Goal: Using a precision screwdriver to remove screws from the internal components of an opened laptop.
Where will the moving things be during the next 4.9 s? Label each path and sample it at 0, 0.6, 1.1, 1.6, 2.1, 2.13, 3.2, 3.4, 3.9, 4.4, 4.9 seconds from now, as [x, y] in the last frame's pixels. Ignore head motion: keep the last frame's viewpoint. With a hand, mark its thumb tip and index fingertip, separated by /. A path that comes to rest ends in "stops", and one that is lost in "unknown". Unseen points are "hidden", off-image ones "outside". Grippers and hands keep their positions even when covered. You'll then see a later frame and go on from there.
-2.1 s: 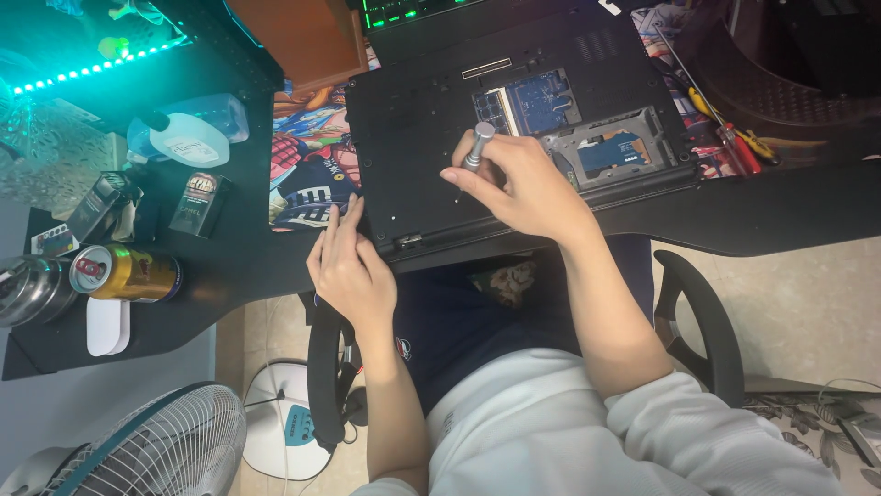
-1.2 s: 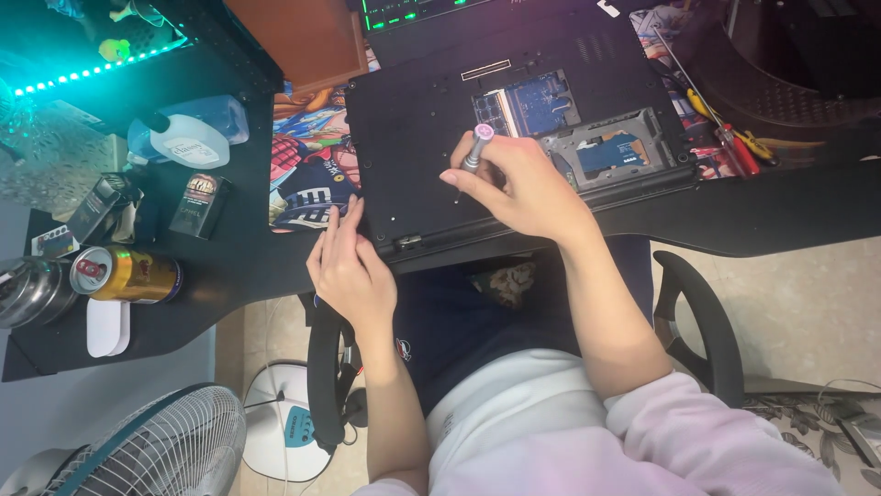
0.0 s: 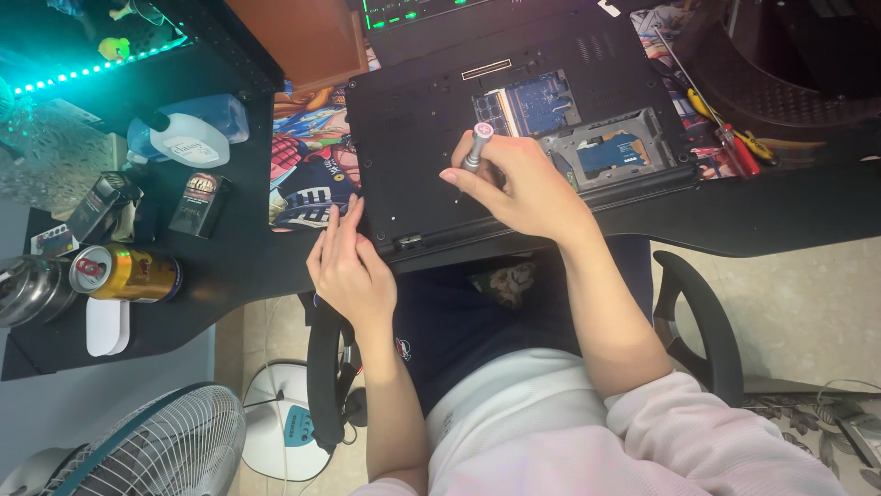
silver precision screwdriver: [474, 154] [474, 155] [474, 155] [474, 154] [474, 153] [475, 153] [484, 142] [495, 132] [503, 120] stops
right hand: [453, 177]/[449, 178] [455, 177]/[449, 178] [455, 176]/[448, 177] [453, 176]/[449, 178] [454, 176]/[449, 176] [454, 176]/[449, 176] [453, 156]/[452, 161] [463, 140]/[465, 147] [475, 124]/[482, 137] [472, 126]/[481, 138] [468, 123]/[480, 134]

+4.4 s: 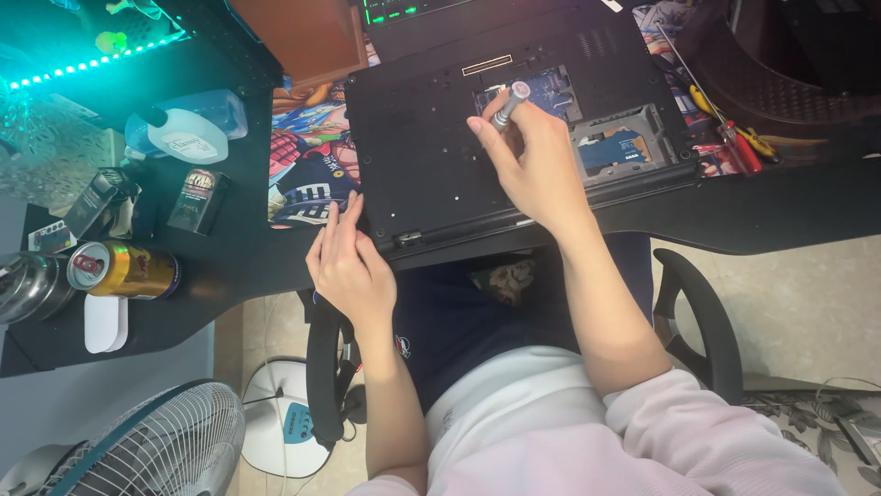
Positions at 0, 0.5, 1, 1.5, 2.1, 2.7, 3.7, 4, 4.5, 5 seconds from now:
silver precision screwdriver: [502, 117] [499, 114] [469, 120] [473, 119] [473, 115] [474, 122] stops
left hand: [350, 234]/[363, 200] [352, 234]/[361, 199] [407, 184]/[417, 137] [446, 159]/[450, 142] [502, 231]/[504, 195] [541, 253]/[505, 205] [530, 254]/[507, 208] stops
right hand: [474, 123]/[483, 135] [470, 119]/[482, 131] [450, 132]/[460, 133] [453, 131]/[460, 133] [455, 125]/[457, 129] [457, 134]/[459, 135] stops

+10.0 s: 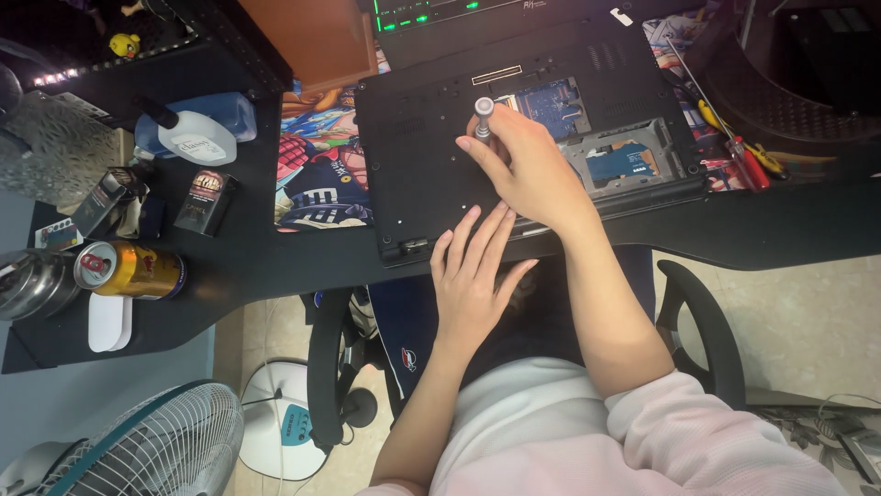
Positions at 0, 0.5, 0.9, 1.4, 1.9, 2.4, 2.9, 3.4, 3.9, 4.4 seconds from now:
left hand: [535, 261]/[514, 216] [534, 261]/[514, 217] [536, 262]/[514, 215] [535, 260]/[514, 215] [530, 463]/[623, 412] [708, 463]/[758, 473] [669, 386]/[711, 378] [648, 317]/[663, 299] [684, 400]/[667, 372] [664, 315]/[636, 305]

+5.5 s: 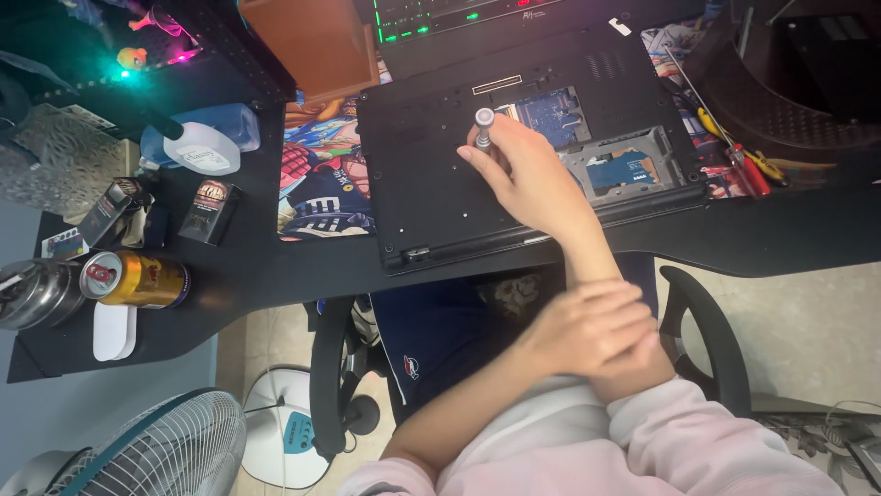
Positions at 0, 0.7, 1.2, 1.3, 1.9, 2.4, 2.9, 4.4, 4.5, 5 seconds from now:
left hand: [656, 342]/[649, 328] [407, 252]/[415, 222] [415, 241]/[411, 208] stops

